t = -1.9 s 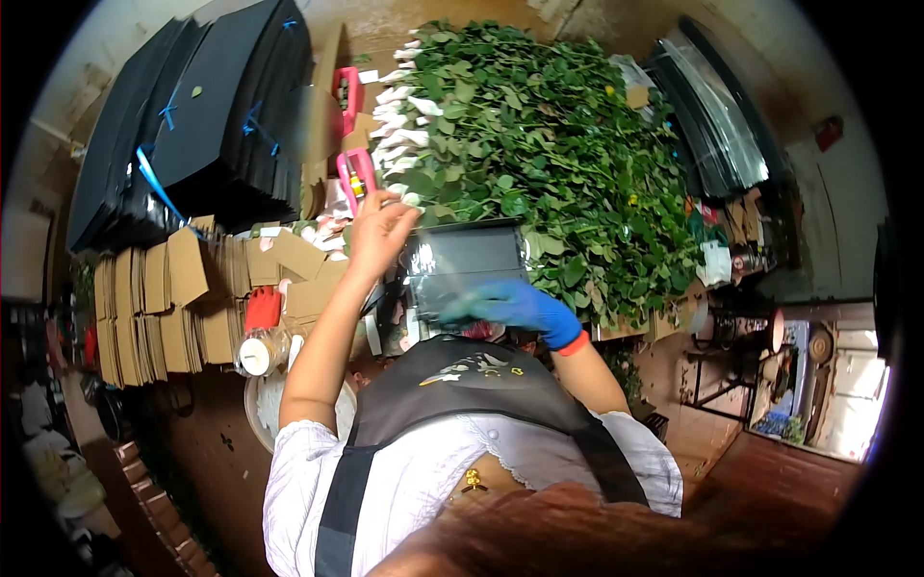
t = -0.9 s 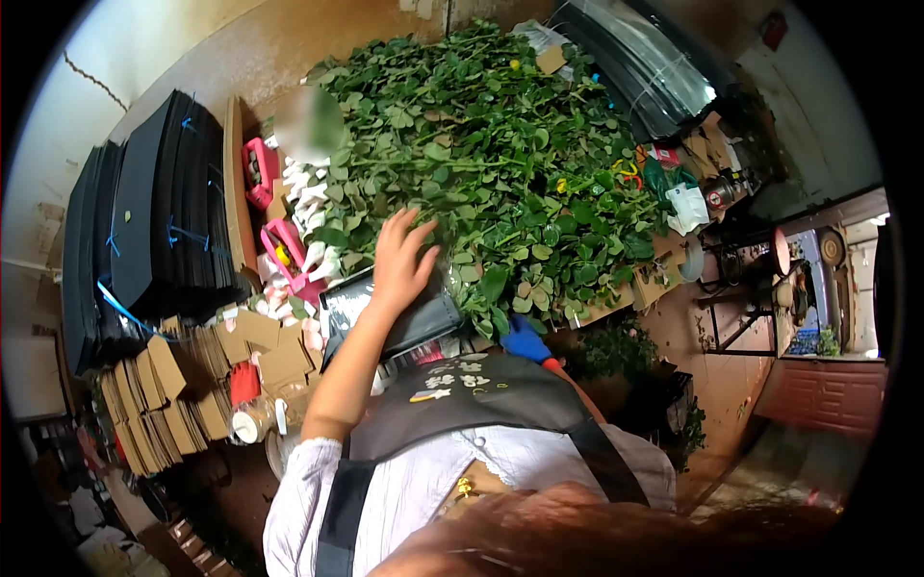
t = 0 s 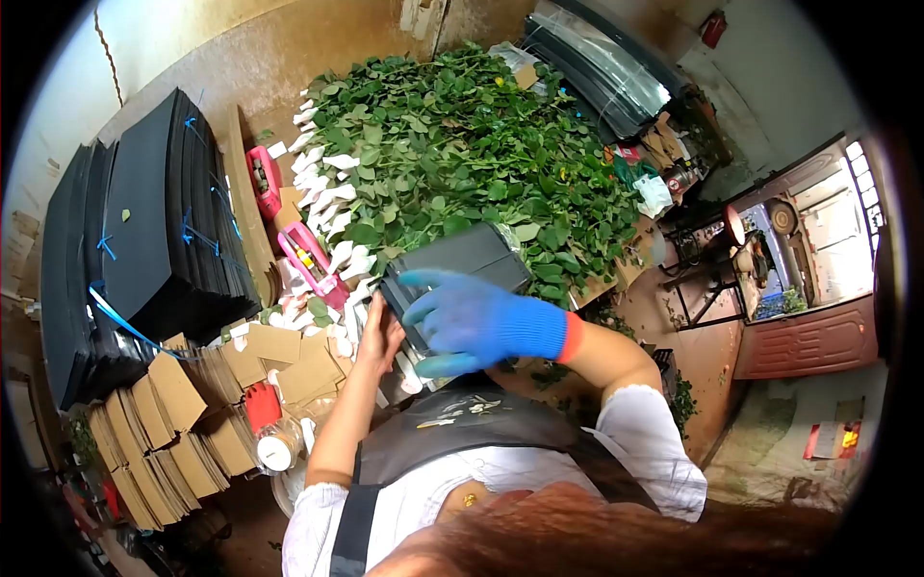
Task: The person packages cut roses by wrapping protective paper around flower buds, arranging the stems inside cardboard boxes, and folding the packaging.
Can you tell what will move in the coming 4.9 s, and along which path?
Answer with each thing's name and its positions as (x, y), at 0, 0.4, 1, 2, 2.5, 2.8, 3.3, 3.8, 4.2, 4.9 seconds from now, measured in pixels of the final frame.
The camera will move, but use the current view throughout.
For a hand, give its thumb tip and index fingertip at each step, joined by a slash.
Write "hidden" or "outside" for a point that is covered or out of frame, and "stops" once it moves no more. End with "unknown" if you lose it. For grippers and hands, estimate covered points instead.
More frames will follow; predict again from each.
rose bouquet wrapped in black paper: (476, 270) (553, 272) (666, 421) (666, 438) (648, 420) (646, 439) (651, 500) (610, 527) (596, 516) hidden
left hand: (375, 295)/(397, 290) (430, 283)/(472, 273) (664, 445)/(657, 402) (670, 401)/(678, 418) (653, 381)/(666, 399) (664, 398)/(667, 415) (642, 462)/(631, 457) (552, 450)/(546, 440) (530, 440)/(525, 430) (489, 315)/(482, 293)
right hand: (430, 370)/(446, 345) (625, 325)/(598, 312) (696, 429)/(681, 411) unknown

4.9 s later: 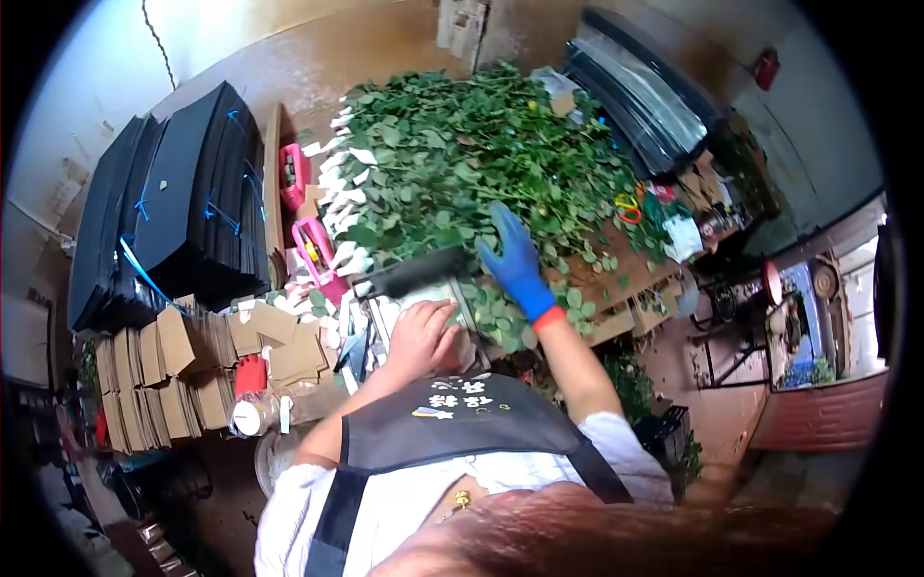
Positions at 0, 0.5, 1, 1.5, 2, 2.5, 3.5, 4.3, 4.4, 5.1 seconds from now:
black corrugated wrapping sheet: hidden hidden hidden hidden hidden (99, 208) (361, 205) (418, 310) (413, 308) (417, 298)
left hand: (456, 332)/(452, 308) (441, 307)/(427, 297) (441, 308)/(430, 301) (441, 308)/(429, 303) (209, 273)/(200, 260) (107, 265)/(96, 257) (339, 265)/(356, 271) (422, 329)/(414, 298) stops
right hand: (480, 248)/(494, 211) (486, 243)/(463, 226) (465, 233)/(448, 214) (467, 233)/(446, 217) (484, 270)/(478, 251) (451, 301)/(441, 277) (595, 143)/(592, 99) (407, 266)/(401, 253) (404, 275)/(390, 254) (416, 360)/(398, 344)

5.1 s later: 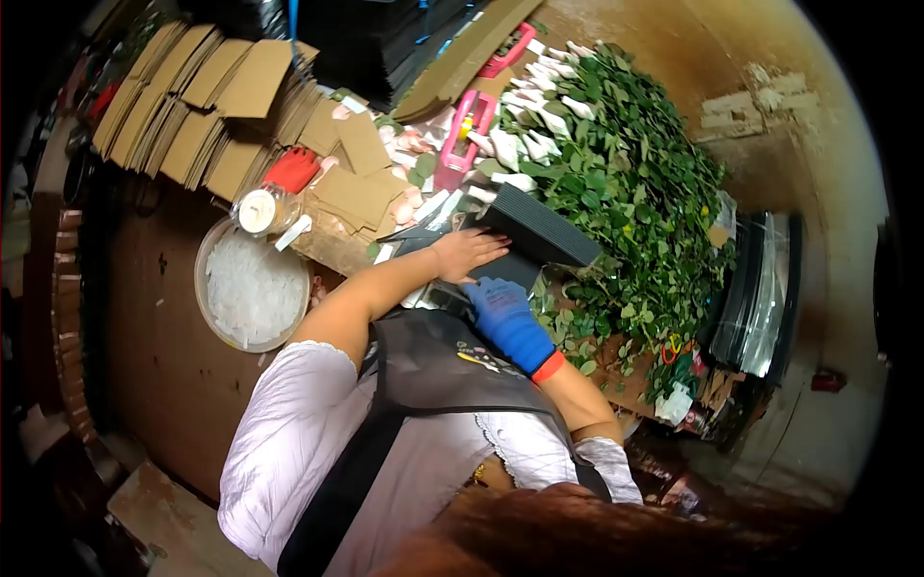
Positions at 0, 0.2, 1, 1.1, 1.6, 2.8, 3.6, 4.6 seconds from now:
small brown cardboard piece: (361, 195) (361, 195) (477, 255) (483, 259) (480, 256) (497, 253) (493, 247) (491, 250)
left hand: (477, 282)/(506, 248) (481, 271)/(506, 249) (487, 277)/(506, 256) (482, 275)/(500, 256) (472, 263)/(476, 258) (477, 288)/(508, 240) (476, 287)/(485, 277) (473, 286)/(483, 278)
right hand: (468, 313)/(466, 285) (407, 261)/(404, 237) (485, 268)/(488, 268) (490, 271)/(493, 278) (489, 269)/(500, 277) (593, 342)/(587, 331) (596, 277)/(596, 265) (654, 241)/(654, 225)

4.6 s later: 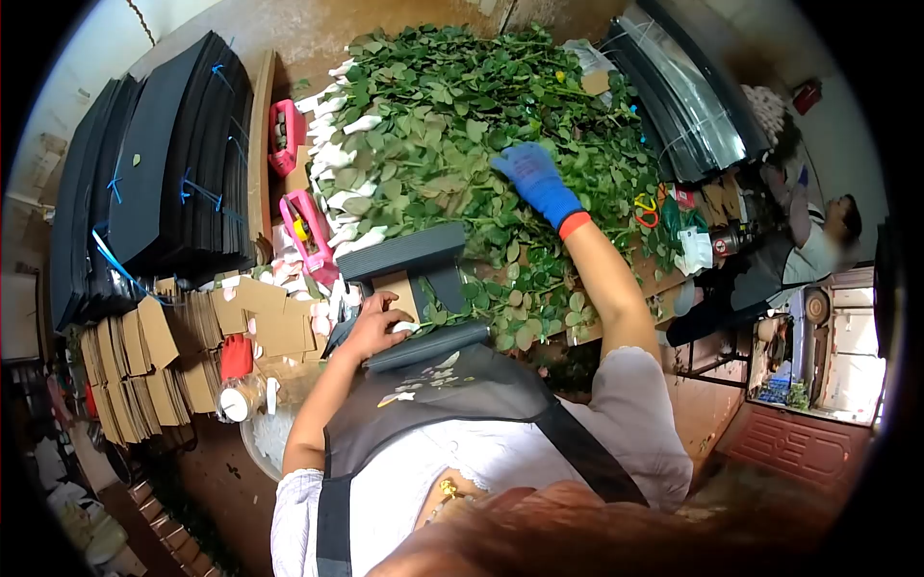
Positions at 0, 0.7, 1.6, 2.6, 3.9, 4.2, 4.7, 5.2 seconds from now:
black corrugated wrapping sheet: (430, 288) (431, 287) (420, 279) (415, 288) (415, 286) (412, 290) stops
leafy rose with white bud sleeve: (469, 154) (416, 133) (480, 287) hidden hidden hidden hidden hidden
leafy rose with white bud sleeve: hidden hidden hidden (449, 95) (458, 176) (444, 187) hidden hidden
leafy rose with white bud sleeve: hidden hidden hidden hidden hidden hidden (424, 76) (393, 178)
left hand: (405, 335)/(408, 321) (407, 335)/(409, 321) (407, 332)/(401, 300) (403, 323)/(398, 310) stops
right hand: (511, 159)/(498, 148) (445, 146)/(431, 126) (506, 290)/(505, 285) (462, 107)/(458, 96) (485, 195)/(461, 169) (477, 184)/(454, 159) (450, 61)/(438, 57) (431, 140)/(422, 130)

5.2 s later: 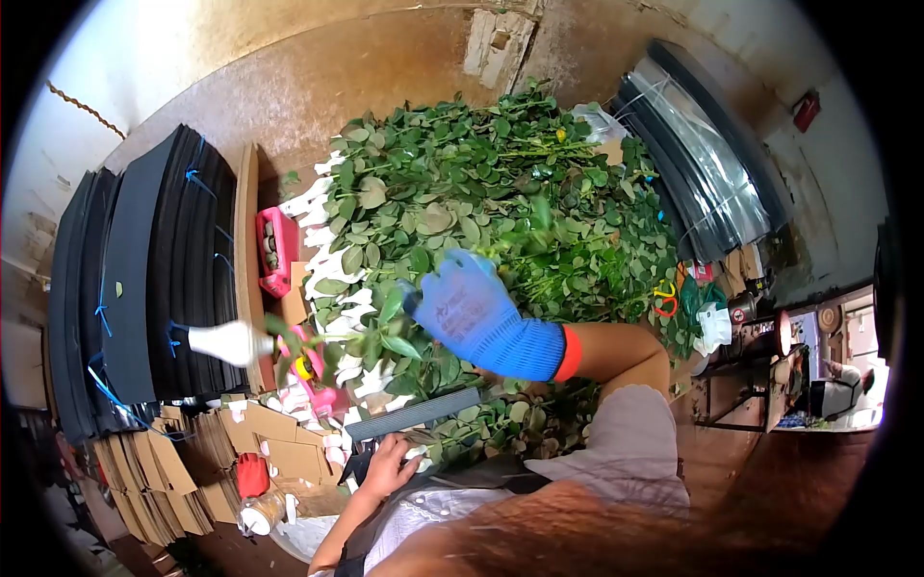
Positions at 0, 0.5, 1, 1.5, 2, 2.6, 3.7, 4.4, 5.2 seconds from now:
black corrugated wrapping sheet: (422, 433) (426, 433) (416, 432) (422, 427) (425, 425) (422, 424) (430, 417) (423, 423) (432, 416)
leafy rose with white bud sleeve: (397, 320) (443, 327) hidden hidden hidden hidden hidden hidden hidden
leafy rose with white bud sleeve: hidden (464, 185) (464, 180) (492, 187) hidden hidden hidden hidden hidden
leafy rose with white bud sleeve: hidden hidden hidden hidden (473, 185) (478, 208) (491, 416) (500, 413) hidden
leafy rose with white bud sleeve: hidden hidden hidden hidden hidden hidden hidden (479, 241) (497, 397)
left hand: (420, 461)/(411, 451) (419, 461)/(408, 451) (420, 459)/(411, 449) (420, 460)/(412, 449) (421, 460)/(414, 447) (420, 460)/(414, 446) (416, 453)/(403, 422) (414, 447)/(410, 430) (412, 436)/(393, 417)
right hand: (437, 305)/(425, 290) (482, 202)/(476, 181) (479, 187)/(478, 187) (515, 177)/(501, 156) (507, 199)/(497, 185) (530, 221)/(519, 200) (562, 390)/(548, 383) (529, 245)/(522, 216) (541, 377)/(534, 367)

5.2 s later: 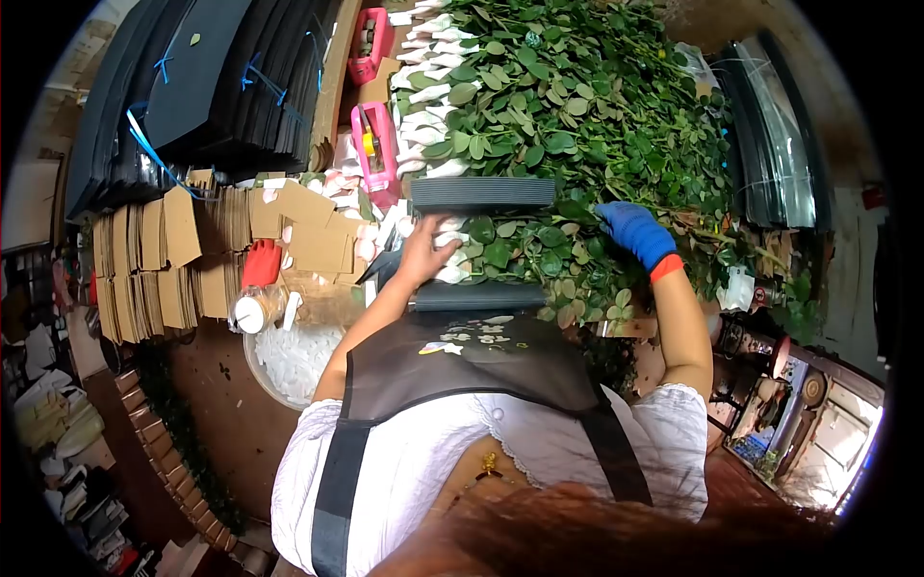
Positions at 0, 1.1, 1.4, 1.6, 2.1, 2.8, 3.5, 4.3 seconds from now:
leafy rose with white bud sleeve: (556, 225) (547, 247) hidden hidden hidden hidden hidden hidden
leafy rose with white bud sleeve: hidden hidden (583, 74) (603, 14) (623, 56) (543, 229) (538, 212) (549, 218)
white mesh bud sleeve: hidden hidden hidden outside (500, 51) (453, 227) (444, 222) (411, 219)
left hand: (458, 242)/(446, 215) (456, 244)/(448, 220) (456, 247)/(447, 224) (456, 245)/(447, 222) (457, 244)/(449, 220) (455, 250)/(448, 219) (432, 222)/(424, 234) (399, 217)/(404, 227)
right hand: (600, 225)/(595, 214) (586, 154)/(579, 144) (605, 89)/(609, 81) (644, 45)/(650, 25) (675, 68)/(673, 46) (593, 239)/(581, 207) (483, 226)/(490, 207) (483, 230)/(492, 211)

